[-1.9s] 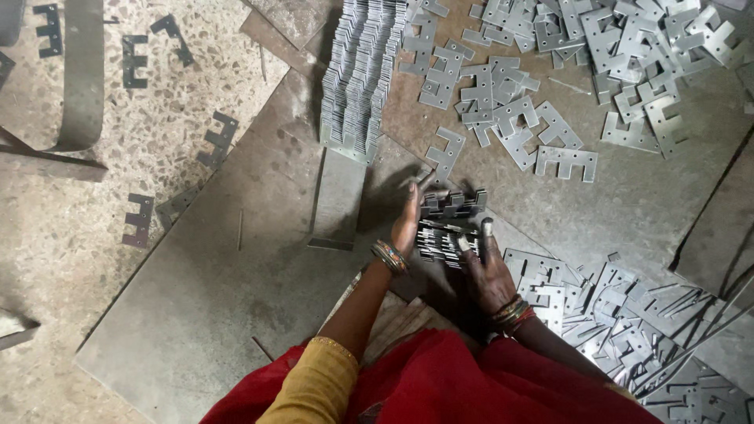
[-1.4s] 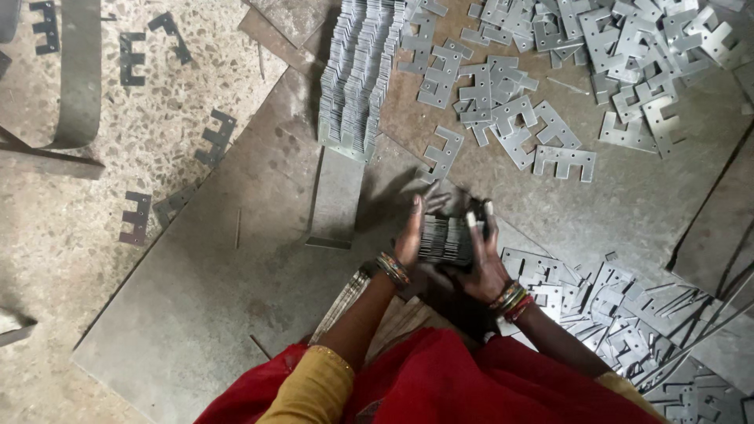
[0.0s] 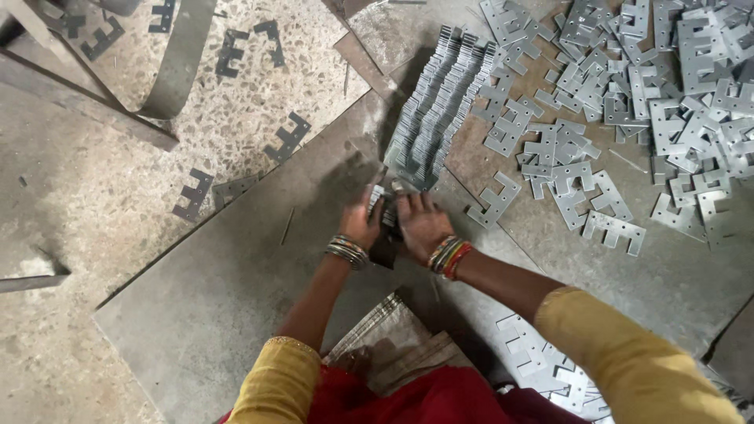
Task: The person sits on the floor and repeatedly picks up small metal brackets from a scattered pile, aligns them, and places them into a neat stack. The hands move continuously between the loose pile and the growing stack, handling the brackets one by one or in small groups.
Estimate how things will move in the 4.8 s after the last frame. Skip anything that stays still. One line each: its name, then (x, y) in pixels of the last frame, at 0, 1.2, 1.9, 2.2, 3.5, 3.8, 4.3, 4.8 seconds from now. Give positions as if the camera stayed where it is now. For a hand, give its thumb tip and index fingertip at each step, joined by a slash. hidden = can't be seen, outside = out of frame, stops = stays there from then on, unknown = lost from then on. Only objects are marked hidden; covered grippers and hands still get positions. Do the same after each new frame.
aligned bundle of E-shaped metal brackets: (386, 212) (413, 171) stops
loose bunch of E-shaped metal brackets: hidden hidden hidden hidden (521, 245) (515, 252) (511, 255) (528, 269)
E-shaped metal bracket: (494, 199) (494, 199) (494, 199) (498, 221) hidden hidden hidden hidden
E-shaped metal bracket: (614, 232) (614, 232) (614, 232) (664, 252) hidden hidden hidden hidden
left hand: (382, 200)/(375, 176) (408, 132)/(394, 119) (491, 283)/(506, 267) (513, 309)/(529, 301) (505, 227)/(502, 223) (523, 253)/(516, 234) (515, 241)/(514, 241) (526, 228)/(548, 239)
right hand: (392, 238)/(404, 194) (461, 191)/(467, 147) (509, 140)/(542, 100) (537, 201)/(560, 155) (581, 277)/(588, 247) (598, 283)/(601, 254) (604, 263)/(610, 266) (619, 300)/(598, 274)

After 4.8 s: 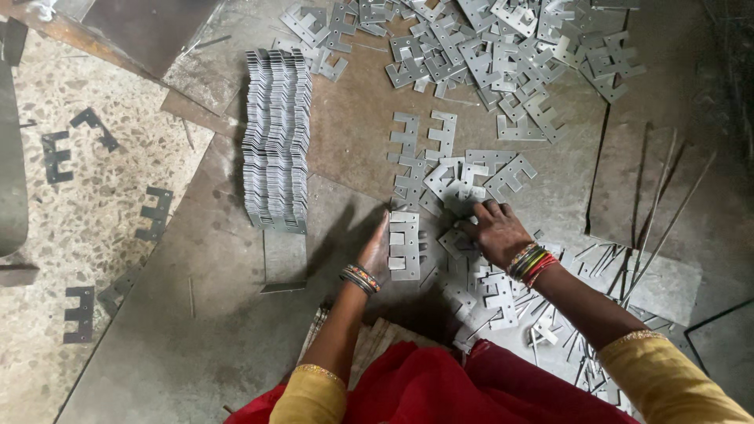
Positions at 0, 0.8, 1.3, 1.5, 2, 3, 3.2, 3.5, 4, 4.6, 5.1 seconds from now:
loose bunch of E-shaped metal brackets: (404, 245) (412, 242) (399, 247) (403, 246) (400, 244) (411, 250) (405, 251) (403, 254) (404, 253) (387, 264) (386, 261)
E-shaped metal bracket: (510, 175) (510, 175) (510, 175) (510, 175) (510, 175) (510, 175) (510, 175) (509, 176) (494, 200) hidden hidden
E-shaped metal bracket: (489, 160) (489, 160) (489, 160) (489, 160) (489, 160) (489, 160) (489, 160) (489, 160) (488, 196) hidden hidden
left hand: (383, 213)/(409, 212) (408, 229)/(406, 219) (389, 223)/(398, 223) (388, 219)/(404, 222) (387, 216)/(409, 226) (386, 222)/(411, 226) (396, 235)/(403, 230) (389, 229)/(408, 237) (392, 232)/(412, 236) (379, 238)/(399, 240) (368, 226)/(396, 235)
right hand: (479, 236)/(458, 222) (455, 225)/(455, 210) (454, 226)/(444, 203) (458, 218)/(478, 190) (469, 212)/(462, 193) (468, 239)/(472, 210) (471, 242)/(469, 219) (509, 201)/(491, 171) (507, 219)/(504, 199) (453, 205)/(438, 183) (430, 207)/(411, 190)

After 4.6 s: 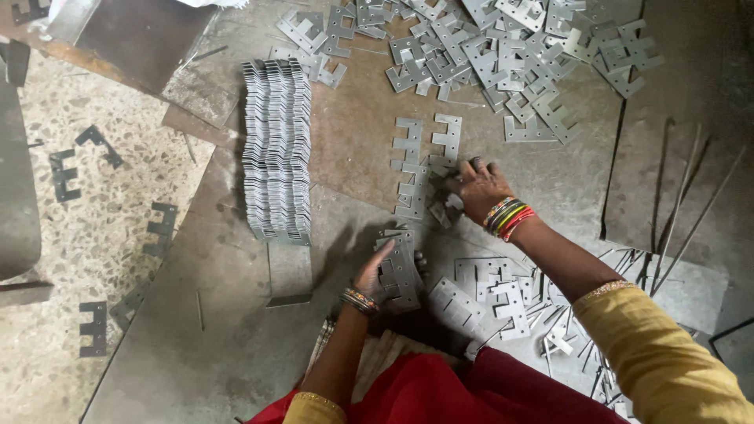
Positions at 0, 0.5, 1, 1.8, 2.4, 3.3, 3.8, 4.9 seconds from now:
loose bunch of E-shaped metal brackets: (398, 269) (397, 265) (385, 271) (388, 260) (374, 272) (389, 262) (393, 264) (396, 269)
E-shaped metal bracket: (447, 139) (447, 139) (447, 139) (447, 139) (447, 139) (450, 164) hidden hidden
E-shaped metal bracket: (529, 131) (529, 131) (529, 131) (529, 131) (529, 131) (529, 131) (528, 112) (464, 192)
left hand: (390, 241)/(410, 243) (377, 231)/(406, 238) (358, 240)/(379, 237) (362, 240)/(384, 233) (361, 249)/(381, 250) (374, 253)/(387, 246) (382, 253)/(403, 256) (381, 249)/(399, 251)
right hand: (466, 206)/(450, 184) (441, 211)/(421, 194) (440, 247)/(410, 230) (431, 239)/(423, 218) (397, 172)/(421, 138) (439, 185)/(446, 161) (538, 126)/(543, 99) (479, 214)/(461, 186)

